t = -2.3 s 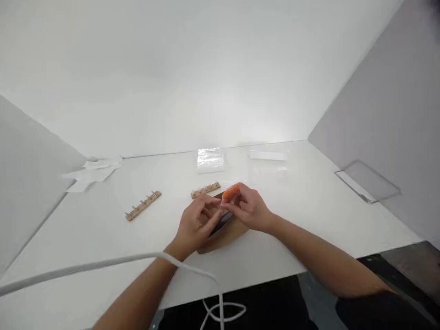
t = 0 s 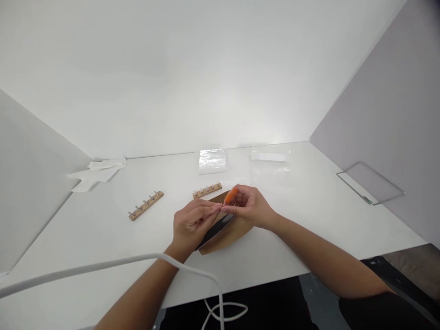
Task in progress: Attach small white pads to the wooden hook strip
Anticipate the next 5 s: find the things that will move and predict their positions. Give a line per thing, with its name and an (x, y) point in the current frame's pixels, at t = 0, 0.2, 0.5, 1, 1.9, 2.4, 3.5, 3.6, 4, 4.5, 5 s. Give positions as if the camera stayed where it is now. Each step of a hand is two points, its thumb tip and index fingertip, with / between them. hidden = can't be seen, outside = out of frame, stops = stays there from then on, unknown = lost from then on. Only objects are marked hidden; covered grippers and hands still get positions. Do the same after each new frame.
left hand: (218, 211)/(222, 211) (218, 212)/(224, 211) (218, 212)/(223, 209) (219, 215)/(226, 212) (213, 212)/(218, 210) (210, 209)/(218, 205) (216, 207)/(214, 206) (216, 207)/(215, 206) (222, 209)/(223, 212) (225, 216)/(225, 215) (224, 221)/(226, 219)
right hand: (223, 213)/(227, 205) (224, 215)/(227, 205) (224, 214)/(228, 205) (226, 216)/(226, 207) (261, 174)/(257, 169) (281, 178)/(278, 175) (227, 215)/(226, 209) (224, 214)/(226, 210) (225, 212)/(227, 212) (230, 215)/(237, 217) (232, 219)/(238, 222)

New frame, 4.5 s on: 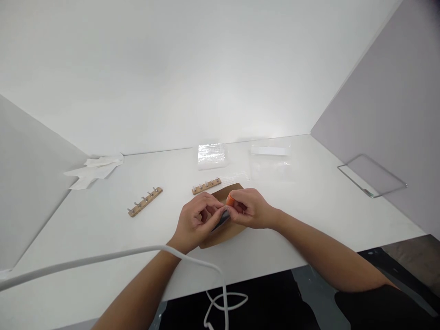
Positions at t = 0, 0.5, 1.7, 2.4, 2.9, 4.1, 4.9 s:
slim black phone-like device: (219, 223) (219, 223) (215, 220) (213, 202) (211, 202) (214, 205) (214, 205)
left hand: (224, 211)/(224, 210) (223, 216)/(225, 214) (222, 226)/(219, 220) (219, 209)/(222, 202) (218, 208)/(220, 205) (222, 213)/(225, 211) (221, 213)/(222, 215)
right hand: (229, 210)/(236, 212) (232, 214)/(237, 217) (237, 208)/(241, 213) (238, 195)/(242, 203) (232, 197)/(238, 206) (232, 202)/(238, 210) (230, 203)/(236, 211)

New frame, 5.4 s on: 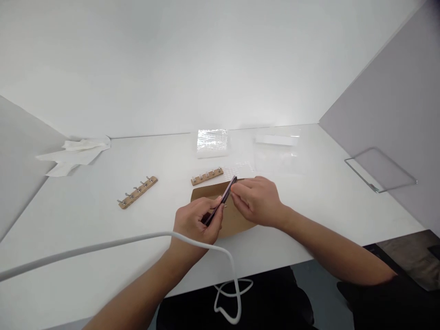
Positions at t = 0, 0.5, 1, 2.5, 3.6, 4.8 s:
left hand: (224, 208)/(225, 210) (224, 208)/(224, 210) (224, 208)/(226, 207) (223, 205)/(224, 206) (223, 208)/(226, 205) (222, 200)/(222, 196)
right hand: (236, 193)/(243, 203) (236, 194)/(244, 204) (237, 192)/(243, 201) (234, 195)/(242, 204) (237, 192)/(245, 201) (246, 185)/(263, 196)

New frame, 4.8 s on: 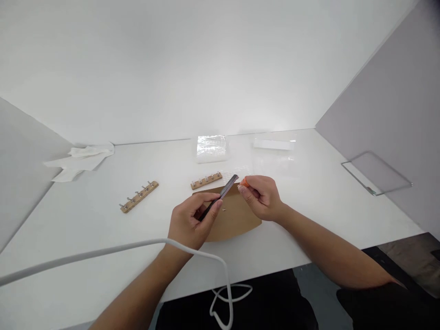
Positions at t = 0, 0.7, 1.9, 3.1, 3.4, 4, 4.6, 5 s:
slim black phone-like device: (219, 198) (220, 200) (220, 209) stops
left hand: (219, 203)/(220, 199) (217, 205)/(220, 196) (220, 212)/(222, 203) (228, 203)/(228, 202) stops
right hand: (242, 188)/(259, 198) (237, 191)/(242, 201) (247, 183)/(254, 196) (239, 194)/(248, 209) (239, 194)/(249, 209) (224, 208)/(235, 202) (226, 214)/(229, 205) (225, 213)/(230, 200)

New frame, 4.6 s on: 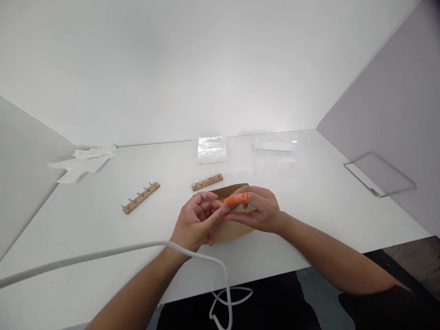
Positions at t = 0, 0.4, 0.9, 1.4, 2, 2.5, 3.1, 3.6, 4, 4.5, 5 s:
left hand: (230, 208)/(217, 201) (228, 209)/(218, 206) (227, 208)/(209, 205) (227, 207)/(209, 205) (226, 213)/(221, 210) (224, 216)/(230, 215) (223, 218)/(232, 214) (224, 221)/(233, 219) (211, 201)/(216, 200) (195, 192)/(202, 184) (200, 195)/(201, 191)
right hand: (226, 216)/(229, 207) (225, 215)/(230, 202) (225, 217)/(234, 202) (225, 217)/(230, 205) (228, 220)/(229, 198) (229, 218)/(226, 203) (229, 210)/(227, 210) (230, 227)/(230, 213) (227, 211)/(233, 196) (214, 180)/(219, 172) (207, 179)/(214, 174)

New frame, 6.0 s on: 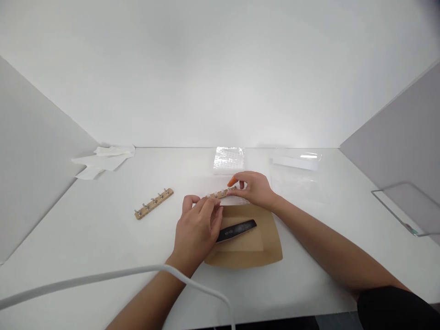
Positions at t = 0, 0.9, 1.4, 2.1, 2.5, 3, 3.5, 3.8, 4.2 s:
slim black phone-like device: (232, 231) (232, 231) (232, 231) (232, 231) (232, 231) (232, 231) (232, 231) (231, 244) (237, 263)
brown paper tray: (243, 237) (243, 237) (243, 237) (243, 237) (243, 237) (243, 237) (243, 237) (247, 247) (254, 271)
left hand: (219, 210)/(219, 206) (218, 208)/(220, 204) (220, 208)/(221, 205) (220, 208)/(220, 204) (220, 207)/(220, 206) (213, 200)/(219, 188) (226, 211)/(224, 206) (231, 220)/(234, 216) (238, 235)/(247, 235)
right hand: (225, 193)/(231, 188) (229, 187)/(231, 185) (227, 191)/(231, 192) (229, 191)/(232, 193) (244, 180)/(248, 182) (299, 176)/(293, 180) (306, 195)/(313, 176) (304, 201)/(305, 178) (302, 194)/(305, 178)

